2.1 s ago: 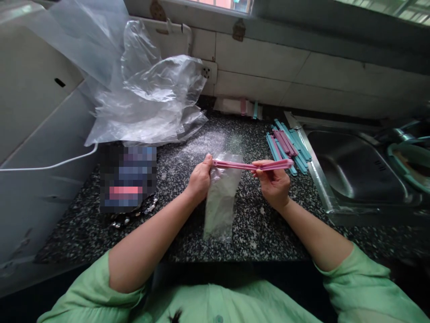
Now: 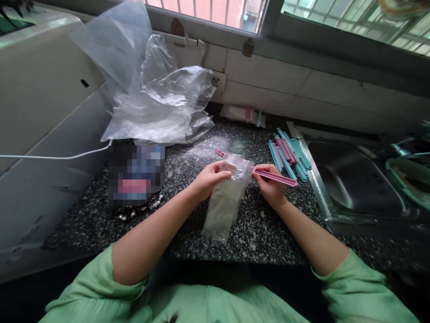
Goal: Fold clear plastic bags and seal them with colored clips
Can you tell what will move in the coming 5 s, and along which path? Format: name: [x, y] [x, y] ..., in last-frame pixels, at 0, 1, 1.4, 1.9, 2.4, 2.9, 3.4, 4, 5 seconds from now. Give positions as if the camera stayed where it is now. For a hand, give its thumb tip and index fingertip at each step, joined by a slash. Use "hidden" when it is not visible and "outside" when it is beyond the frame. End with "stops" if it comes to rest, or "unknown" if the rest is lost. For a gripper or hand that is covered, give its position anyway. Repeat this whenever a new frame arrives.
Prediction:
pink sealing clip: [257, 171] [252, 174] [250, 174] [249, 174] [244, 174] [235, 171] [233, 171] [234, 169] [237, 172]
left hand: [235, 174]/[234, 170] [234, 172]/[234, 170] [231, 167]/[226, 171] [230, 166]/[226, 171] [232, 168]/[224, 173] [235, 168]/[229, 175] [234, 175]/[235, 174] [231, 164]/[225, 170] [236, 168]/[231, 170]
right hand: [253, 172]/[255, 170] [250, 177]/[251, 175] [250, 178]/[251, 175] [251, 177]/[253, 177] [251, 180]/[255, 174] [248, 181]/[244, 176] [247, 181]/[241, 176] [248, 179]/[242, 173] [246, 179]/[248, 182]

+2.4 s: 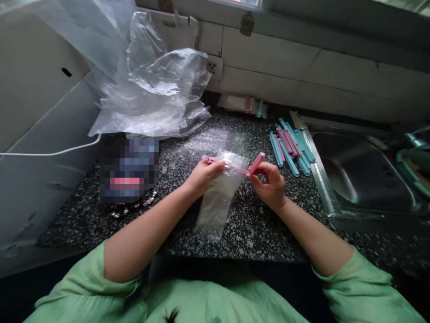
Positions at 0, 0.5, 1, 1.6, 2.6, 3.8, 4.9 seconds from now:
pink sealing clip: [241, 169] [231, 166] [229, 166] [230, 164] [234, 167] [234, 167] [245, 155]
folded clear plastic bag: [220, 195] [216, 201] [216, 201] [219, 197] [225, 198] [226, 197] [229, 182]
left hand: [228, 163]/[220, 168] [230, 163]/[225, 170] [230, 170]/[231, 169] [226, 158]/[220, 165] [231, 163]/[226, 165] [232, 163]/[225, 167] [234, 169]/[231, 175]
right hand: [248, 175]/[253, 169] [245, 177]/[240, 171] [244, 176]/[238, 171] [246, 175]/[239, 168] [243, 174]/[246, 178] [244, 173]/[246, 178] [255, 164]/[256, 168]

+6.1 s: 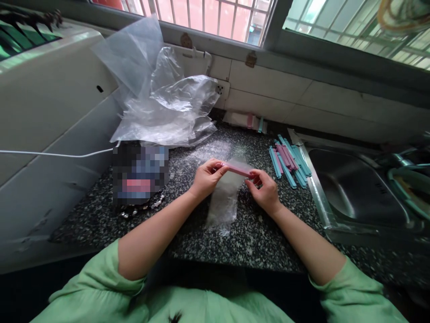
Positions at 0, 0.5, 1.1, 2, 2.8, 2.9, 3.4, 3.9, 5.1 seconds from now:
pink sealing clip: [237, 170] [237, 165] [249, 145] [260, 121] stops
folded clear plastic bag: [226, 197] [223, 190] [236, 160] [245, 121] stops
clear plastic bag: [187, 95] [187, 95] [187, 95] [187, 95] [187, 95] [187, 95] [195, 105] [189, 111] [220, 197]
left hand: [230, 166]/[226, 168] [232, 169]/[228, 173] [227, 167]/[225, 168] [233, 127]/[226, 113] [232, 122]/[223, 108] [234, 125]/[227, 111] [190, 97]/[189, 88] [168, 97]/[169, 101] [171, 228]/[171, 230]
right hand: [246, 179]/[248, 173] [249, 174]/[248, 173] [257, 157]/[257, 155] [257, 130]/[259, 133] [257, 126]/[260, 128] [257, 125]/[259, 128] [213, 124]/[219, 124] [199, 118]/[201, 118] [268, 175]/[265, 175]

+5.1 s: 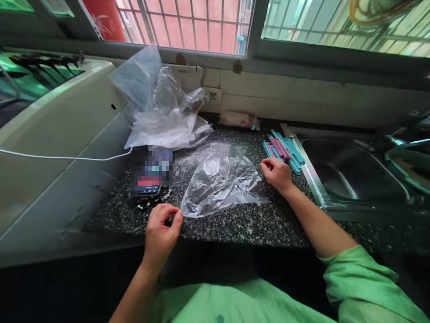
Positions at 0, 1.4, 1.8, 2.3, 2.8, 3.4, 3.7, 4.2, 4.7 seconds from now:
clear plastic bag: [220, 185] [230, 181] [226, 182] [230, 182] [238, 193] [235, 183] [223, 179] [217, 177] [219, 176]
left hand: [180, 211]/[180, 214] [207, 174]/[200, 162] [250, 209]/[244, 188] [277, 237]/[270, 208] [274, 242]/[276, 242] [202, 176]/[201, 182] [190, 169]/[190, 176] [186, 178]/[180, 169] [201, 197]/[194, 179]
right hand: [263, 163]/[261, 164] [263, 165]/[262, 162] [263, 160]/[262, 158] [267, 162]/[267, 161] [269, 168]/[267, 167] [266, 175]/[260, 174] [258, 184]/[250, 172] [252, 178]/[254, 181] [251, 180]/[254, 183]

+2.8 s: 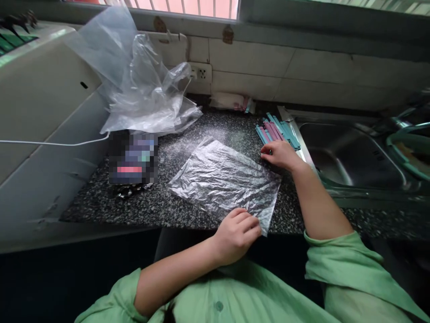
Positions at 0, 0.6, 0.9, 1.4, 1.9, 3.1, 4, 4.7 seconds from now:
clear plastic bag: [225, 182] [221, 172] [209, 168] [203, 167] [205, 165] [207, 167] [210, 167] [217, 170]
left hand: [258, 232]/[261, 232] [182, 164]/[182, 171] [171, 158]/[171, 164] [167, 166]/[163, 158] [186, 187]/[179, 168] [200, 198]/[202, 190] [207, 191]/[207, 195] [216, 200]/[214, 194]
right hand: [261, 157]/[259, 156] [257, 163]/[250, 163] [248, 173]/[240, 160] [241, 167]/[243, 170] [240, 169]/[243, 173] [239, 175]/[240, 177] [218, 187]/[220, 187] [225, 189]/[226, 191]

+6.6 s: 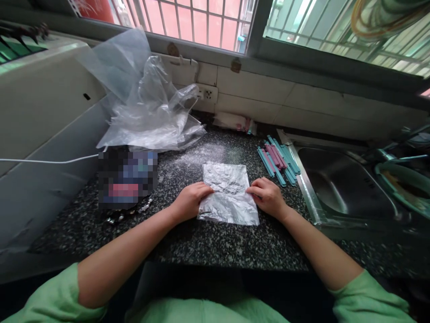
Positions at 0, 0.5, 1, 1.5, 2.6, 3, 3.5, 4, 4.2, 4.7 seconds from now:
clear plastic bag: [227, 193] [227, 182] [224, 180] [226, 181] [225, 182] [227, 185] [228, 189] [225, 186] [224, 182] [222, 179]
left hand: [207, 198]/[214, 197] [209, 183]/[209, 175] [206, 187]/[202, 164] [216, 198]/[222, 191] [216, 198]/[219, 191] [213, 194]/[215, 193] [215, 202]/[217, 194] [207, 187]/[208, 187] [206, 184]/[205, 168] [204, 182]/[204, 167]
right hand: [249, 192]/[246, 192] [246, 188]/[249, 198] [246, 188]/[250, 195] [247, 195]/[247, 195] [245, 196]/[247, 199] [245, 202]/[245, 197] [251, 194]/[246, 195] [245, 185]/[247, 191] [245, 181]/[249, 189] [243, 185]/[241, 185]

